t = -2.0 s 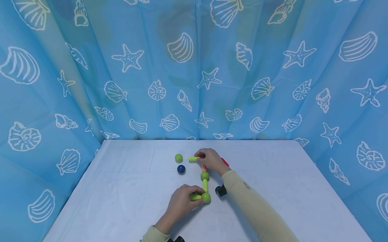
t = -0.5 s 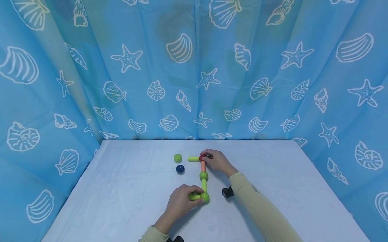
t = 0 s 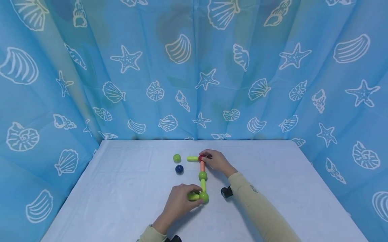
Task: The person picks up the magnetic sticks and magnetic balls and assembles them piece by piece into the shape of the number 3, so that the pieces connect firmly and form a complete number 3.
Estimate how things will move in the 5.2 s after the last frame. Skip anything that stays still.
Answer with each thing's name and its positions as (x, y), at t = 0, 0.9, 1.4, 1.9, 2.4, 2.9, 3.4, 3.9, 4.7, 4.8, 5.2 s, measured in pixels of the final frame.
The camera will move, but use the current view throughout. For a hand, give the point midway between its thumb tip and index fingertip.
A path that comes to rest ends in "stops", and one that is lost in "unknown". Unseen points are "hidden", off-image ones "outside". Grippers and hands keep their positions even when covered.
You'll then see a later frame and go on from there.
left hand: (205, 191) (179, 163) (177, 156) (182, 155) (183, 155) (185, 155) stops
right hand: (204, 155) (204, 156) (204, 156) (204, 156) (204, 156) (204, 156) (204, 155) (204, 156) (206, 155) (206, 155) (212, 157)

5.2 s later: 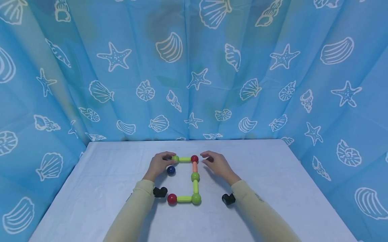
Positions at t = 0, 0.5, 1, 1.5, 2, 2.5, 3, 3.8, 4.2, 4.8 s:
red magnetic stick: hidden (215, 163) (214, 165) (211, 176) (212, 177) (212, 175) (209, 171) (191, 171) (185, 174) (185, 175)
right hand: (205, 157) (216, 159) (217, 165) (216, 175) (216, 176) (216, 174) (213, 170) (196, 170) (190, 172) (190, 174)

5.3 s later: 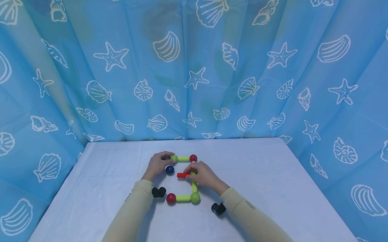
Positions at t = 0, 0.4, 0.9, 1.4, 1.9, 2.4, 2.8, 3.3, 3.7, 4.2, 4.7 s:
left hand: (179, 156) (179, 156) (179, 156) (179, 156) (179, 156) (175, 155) (173, 160) (173, 167) (175, 168) (175, 171) (177, 173)
right hand: (189, 173) (189, 173) (192, 172) (196, 173) stops

